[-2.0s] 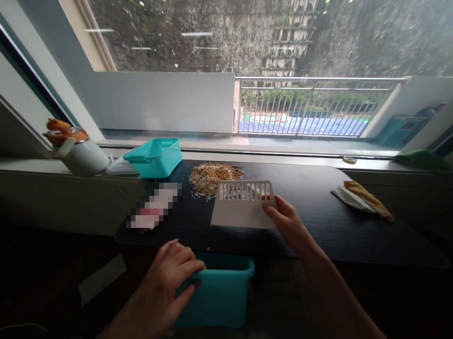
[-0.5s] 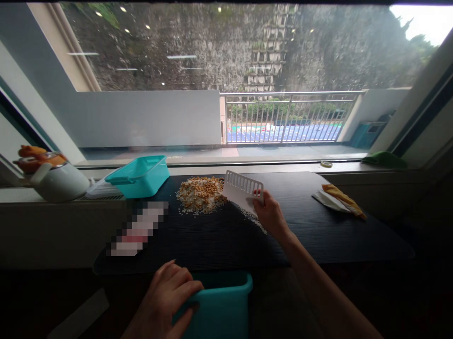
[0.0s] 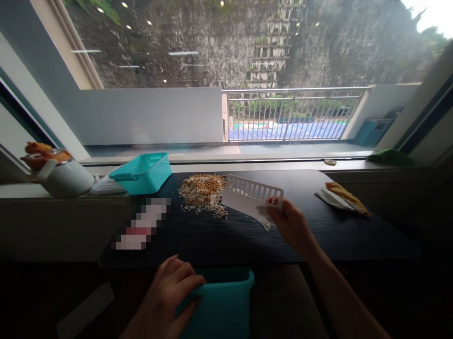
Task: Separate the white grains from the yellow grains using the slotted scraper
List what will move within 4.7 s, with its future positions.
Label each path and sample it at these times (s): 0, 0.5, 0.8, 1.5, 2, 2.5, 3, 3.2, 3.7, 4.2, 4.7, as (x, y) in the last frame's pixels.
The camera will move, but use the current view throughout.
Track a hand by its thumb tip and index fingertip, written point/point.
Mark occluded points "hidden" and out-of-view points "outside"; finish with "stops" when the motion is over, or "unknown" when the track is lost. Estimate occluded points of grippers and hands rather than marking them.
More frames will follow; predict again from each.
white slotted scraper: (252, 199) (259, 208) (256, 210) (253, 212) (258, 235) (251, 231) (252, 191) (251, 195) (252, 199) stops
teal plastic bin: (211, 302) (211, 305) (211, 307) (213, 311) (211, 312) (208, 313) (213, 309) stops
heap of white grains: (263, 222) hidden hidden hidden (249, 202) (249, 202) (257, 214) (260, 220) hidden hidden hidden
left hand: (193, 292)/(205, 285) (193, 293)/(207, 288) (193, 293)/(207, 288) (192, 304)/(206, 300) (191, 322)/(209, 310) (197, 323)/(208, 306) (198, 320)/(212, 316) (197, 320)/(212, 314) (199, 318)/(212, 313) stops
right hand: (268, 207)/(266, 204) (276, 216)/(274, 213) (274, 218)/(272, 213) (270, 218)/(267, 213) (279, 242)/(275, 237) (273, 236)/(269, 232) (264, 195)/(264, 192) (264, 197)/(264, 194) (267, 200)/(265, 196) stops

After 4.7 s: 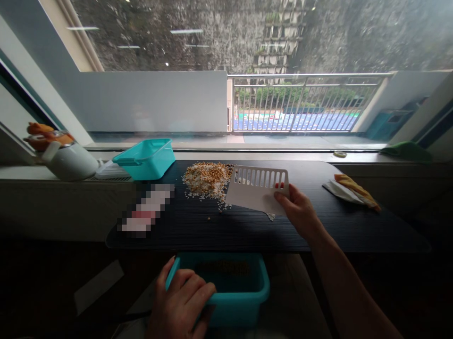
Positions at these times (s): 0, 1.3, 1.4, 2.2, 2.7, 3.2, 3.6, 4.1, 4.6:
white slotted scraper: (258, 190) (253, 187) (251, 188) (250, 185) (242, 196) (255, 190) stops
teal plastic bin: (217, 291) (208, 290) (208, 290) (206, 289) (198, 289) (197, 289) (202, 289) stops
left hand: (205, 297)/(217, 293) (193, 294)/(204, 288) (192, 294)/(204, 288) (190, 292)/(203, 288) (182, 292)/(195, 287) (183, 291)/(197, 284) (187, 291)/(199, 284) stops
right hand: (273, 192)/(272, 188) (266, 189)/(267, 187) (267, 190)/(266, 187) (265, 187)/(264, 183) (259, 196)/(258, 193) (271, 192)/(271, 189) (270, 189)/(270, 186) (267, 186)/(265, 183) (270, 189)/(269, 186)

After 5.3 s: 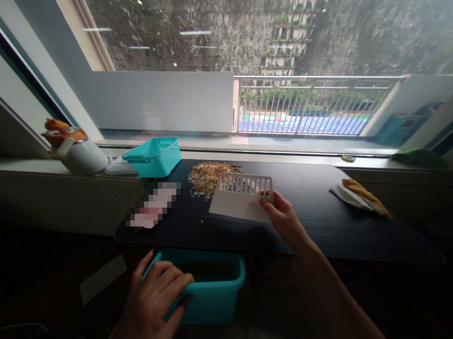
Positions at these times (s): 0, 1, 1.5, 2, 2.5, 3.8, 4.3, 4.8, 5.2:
white slotted scraper: (242, 197) (259, 191) (254, 179) (249, 179) (243, 189) (249, 179) (245, 178) (241, 181) (238, 189)
teal plastic bin: (197, 286) (194, 285) (208, 286) (210, 286) (207, 288) (197, 286) stops
left hand: (180, 286)/(193, 282) (177, 285)/(191, 278) (191, 283)/(205, 278) (193, 282)/(207, 275) (192, 283)/(204, 276) (179, 284)/(193, 275) stops
right hand: (259, 198)/(257, 193) (271, 198)/(270, 198) (267, 184)/(265, 182) (262, 184)/(260, 182) (261, 193)/(258, 190) (263, 182)/(262, 180) (259, 181)/(259, 179) (255, 182)/(254, 180) (255, 191)/(252, 189)

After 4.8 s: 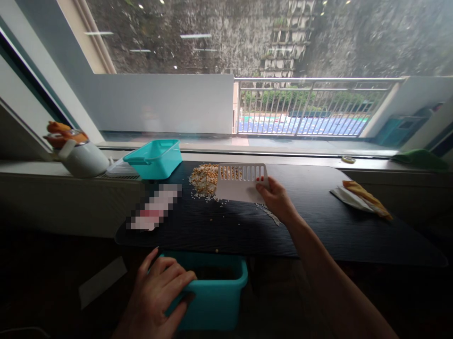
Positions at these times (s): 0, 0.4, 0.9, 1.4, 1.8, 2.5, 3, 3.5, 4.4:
white slotted scraper: (241, 183) (238, 190) (255, 194) (267, 171) (269, 173) (264, 175) (258, 180) (262, 191) (236, 223)
teal plastic bin: (200, 289) (200, 290) (199, 290) (205, 289) (206, 290) (208, 289) (208, 290) (210, 290) (194, 291)
heap of white grains: (269, 212) (269, 212) (269, 212) (269, 212) (265, 200) (265, 202) (269, 208) (275, 216) (275, 216)
left hand: (182, 286)/(196, 278) (182, 287)/(196, 279) (183, 288)/(195, 279) (188, 284)/(201, 278) (188, 285)/(201, 279) (190, 284)/(203, 278) (189, 284)/(203, 279) (192, 285)/(206, 280) (180, 289)/(188, 280)
right hand: (256, 184)/(254, 181) (255, 193)/(253, 191) (275, 199)/(272, 195) (275, 172)/(277, 171) (281, 175)/(281, 173) (275, 177)/(276, 176) (271, 181)/(271, 179) (279, 193)/(278, 189) (258, 224)/(255, 221)

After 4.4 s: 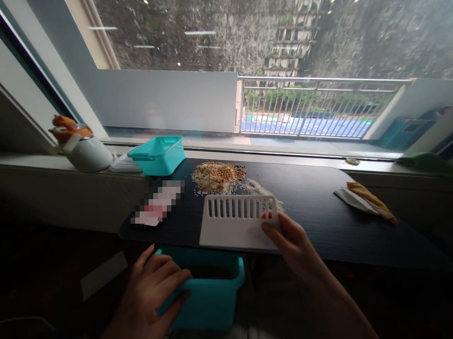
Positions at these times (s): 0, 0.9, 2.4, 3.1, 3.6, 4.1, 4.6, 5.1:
white slotted scraper: (239, 221) (248, 185) (250, 192) (236, 207) (265, 187) (255, 186) (261, 192) (252, 191)
teal plastic bin: (196, 287) (204, 284) (205, 284) (199, 284) (204, 284) stops
left hand: (183, 284)/(191, 276) (186, 281)/(200, 275) (191, 279)/(202, 273) (184, 281)/(194, 274) (188, 280)/(201, 274) stops
right hand: (262, 223)/(258, 219) (261, 187)/(259, 186) (267, 195)/(264, 192) (257, 209)/(254, 207) (280, 189)/(279, 187) (269, 188)/(268, 186) (277, 194)/(276, 191) (268, 192)/(267, 189)

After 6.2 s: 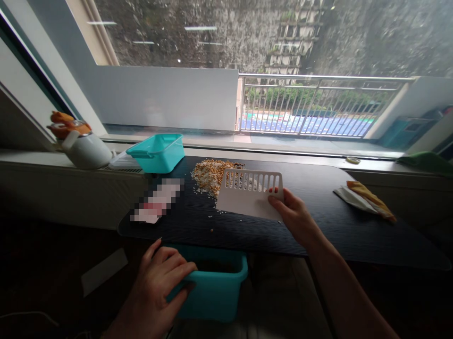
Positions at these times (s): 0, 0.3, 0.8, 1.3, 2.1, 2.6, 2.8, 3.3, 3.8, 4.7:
white slotted scraper: (251, 194) (235, 214) (255, 192) (254, 186) (256, 191) (255, 192) (262, 205) (224, 199) (237, 185) (262, 183)
teal plastic bin: (200, 282) (188, 281) (198, 280) (199, 280) (200, 280) (199, 280) (200, 280) (189, 281) (190, 280) (203, 280)
heap of white grains: (267, 195) (267, 195) (267, 195) (267, 195) (267, 195) (267, 195) (267, 195) (267, 195) (270, 201) (274, 211)
left hand: (183, 277)/(195, 271) (171, 278)/(183, 270) (182, 278)/(193, 270) (183, 277)/(196, 270) (184, 276)/(197, 271) (184, 276)/(197, 269) (184, 276)/(197, 269) (174, 280)/(184, 271) (173, 277)/(185, 270) (186, 275)/(198, 268)
right hand: (267, 196)/(266, 191) (256, 213)/(253, 211) (268, 200)/(266, 197) (268, 191)/(266, 189) (272, 194)/(271, 191) (272, 196)/(270, 192) (280, 211)/(278, 207) (243, 205)/(240, 202) (251, 191)/(249, 188) (275, 187)/(274, 185)

